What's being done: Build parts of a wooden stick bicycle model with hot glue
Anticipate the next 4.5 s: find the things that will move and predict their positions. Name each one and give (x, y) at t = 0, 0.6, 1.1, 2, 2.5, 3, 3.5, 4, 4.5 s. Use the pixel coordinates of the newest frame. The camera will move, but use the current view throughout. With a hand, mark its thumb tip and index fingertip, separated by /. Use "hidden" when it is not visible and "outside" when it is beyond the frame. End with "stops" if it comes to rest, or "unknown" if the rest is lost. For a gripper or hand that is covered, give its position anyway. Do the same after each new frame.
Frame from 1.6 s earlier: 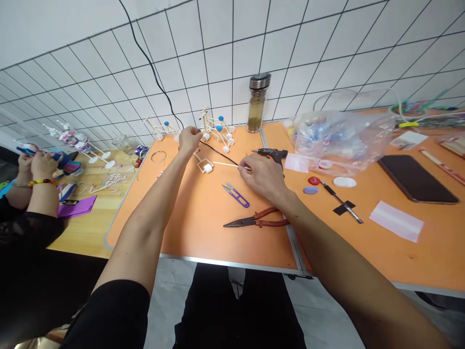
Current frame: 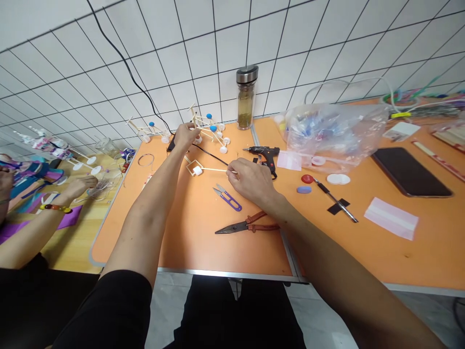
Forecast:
thin wooden stick: (218, 171) (219, 171) (219, 169) (211, 132) stops
right hand: (234, 171)/(231, 174) (234, 171)/(232, 175) (235, 170)/(232, 173) (226, 135)/(223, 138) (223, 134)/(220, 137) stops

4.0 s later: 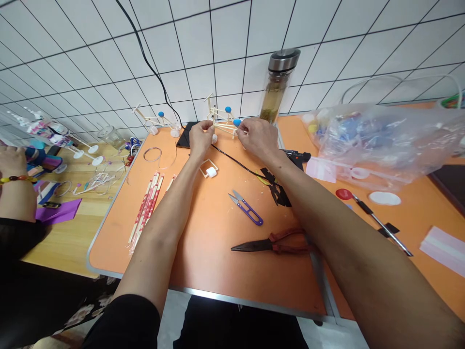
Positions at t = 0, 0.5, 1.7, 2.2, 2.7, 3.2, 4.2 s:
thin wooden stick: (226, 127) (226, 126) (226, 127) (226, 127) (233, 154) (235, 172) (229, 169)
left hand: (211, 128)/(214, 125) (211, 128)/(214, 125) (211, 128)/(214, 126) (208, 131)/(210, 127) (234, 157)/(231, 155) (230, 174)/(233, 178) (214, 179)/(211, 184)
right hand: (242, 131)/(239, 134) (242, 131)/(239, 134) (242, 131)/(239, 134) (242, 131)/(240, 135) (243, 154)/(240, 156) (242, 174)/(240, 173) (278, 252)/(270, 233)

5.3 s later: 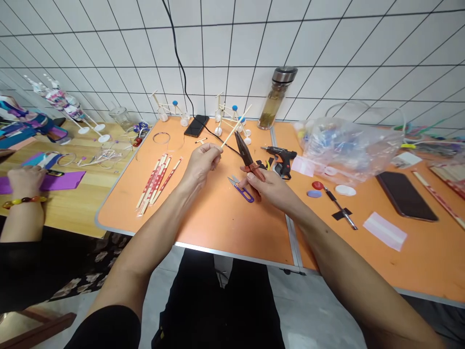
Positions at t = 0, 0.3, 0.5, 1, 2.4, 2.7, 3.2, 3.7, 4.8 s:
thin wooden stick: (231, 134) (230, 133) (239, 139) (248, 151) (257, 156) (256, 162) (248, 170) (245, 171) (239, 179)
red-handled pliers: (250, 165) (246, 167) (245, 167) (243, 169) (250, 175) (254, 179) (251, 183) (249, 182) (249, 192)
left hand: (222, 151)/(218, 155) (223, 151)/(217, 156) (228, 157)/(225, 160) (235, 165)/(231, 169) (245, 173)/(237, 176) (245, 177)/(242, 178) (239, 179)/(237, 178) (238, 181)/(236, 177) (242, 177)/(243, 183)
right hand: (242, 174)/(242, 184) (245, 178)/(240, 176) (246, 178)/(240, 172) (244, 178)/(241, 167) (254, 184)/(250, 185) (256, 190)/(257, 194) (250, 195)/(254, 198) (249, 196)/(253, 200) (246, 196)/(252, 203)

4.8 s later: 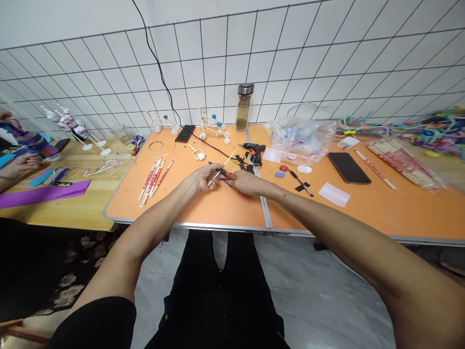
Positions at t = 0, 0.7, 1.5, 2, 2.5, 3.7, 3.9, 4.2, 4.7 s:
thin wooden stick: (221, 169) (201, 175) (212, 166) (219, 168) (216, 173) (226, 162) (227, 161) (229, 157) (227, 156)
short wooden stick piece: hidden (230, 169) hidden hidden hidden (237, 155) (239, 154) stops
red-handled pliers: (229, 177) (232, 180) (244, 198) stops
left hand: (223, 167)/(224, 171) (206, 169)/(207, 171) (215, 159)/(218, 159) (225, 156)/(229, 161) (231, 147)/(224, 161) (228, 161)/(226, 167) (225, 158)/(226, 162) (226, 161)/(226, 158) (226, 159)/(224, 157)
right hand: (227, 182)/(233, 186) (236, 191)/(240, 194) (246, 199)/(248, 197) (229, 162)/(231, 162) (222, 163)/(223, 165) (230, 151)/(235, 154) (232, 150)/(238, 153) (236, 146)/(242, 150) (235, 147)/(240, 150)

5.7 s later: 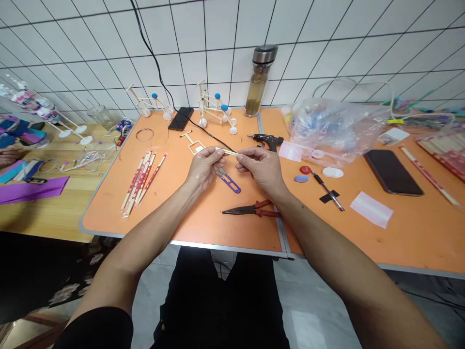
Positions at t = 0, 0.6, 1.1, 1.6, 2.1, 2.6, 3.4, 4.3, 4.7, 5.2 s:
thin wooden stick: (225, 152) (225, 152) (225, 154) (224, 154) (224, 154) (223, 155) (209, 147) (230, 147) (236, 156) (230, 151)
short wooden stick piece: (232, 153) (231, 153) (230, 155) (229, 156) (229, 156) (228, 157) (234, 143) (243, 163) stops
left hand: (227, 149)/(222, 151) (222, 145)/(218, 149) (224, 149)/(220, 152) (225, 150)/(221, 152) (225, 149)/(222, 153) (226, 149)/(221, 152) (211, 135)/(208, 143) (228, 161)/(230, 160) (228, 166)/(231, 161) (227, 150)/(216, 155)
right hand: (232, 154)/(237, 156) (236, 159)/(235, 156) (234, 158)/(236, 160) (234, 160)/(235, 162) (235, 161)/(234, 163) (234, 161)/(234, 163) (242, 155)/(241, 157) (242, 146)/(251, 150) (239, 150)/(243, 150) (244, 150)/(248, 150)

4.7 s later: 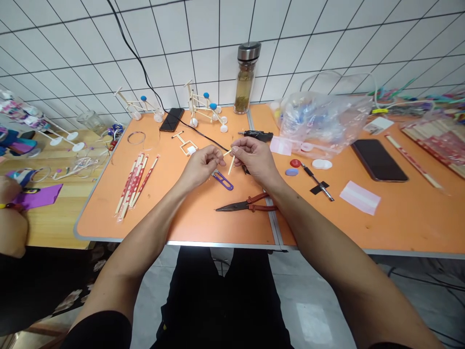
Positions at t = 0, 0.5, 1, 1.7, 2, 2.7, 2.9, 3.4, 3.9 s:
thin wooden stick: (226, 154) (219, 149) (203, 128) (197, 115) stops
short wooden stick piece: (232, 163) (233, 160) (230, 163) (226, 172) stops
left hand: (219, 164)/(221, 159) (216, 149)/(206, 154) (194, 125)/(190, 130) (191, 111)/(187, 115) (193, 110)/(188, 114) (190, 110)/(189, 114) (194, 109)/(189, 114) (192, 113)/(191, 114) (192, 113)/(191, 114)
right hand: (228, 148)/(233, 148) (233, 148)/(237, 148) (228, 150)/(233, 150) (223, 160)/(223, 161) stops

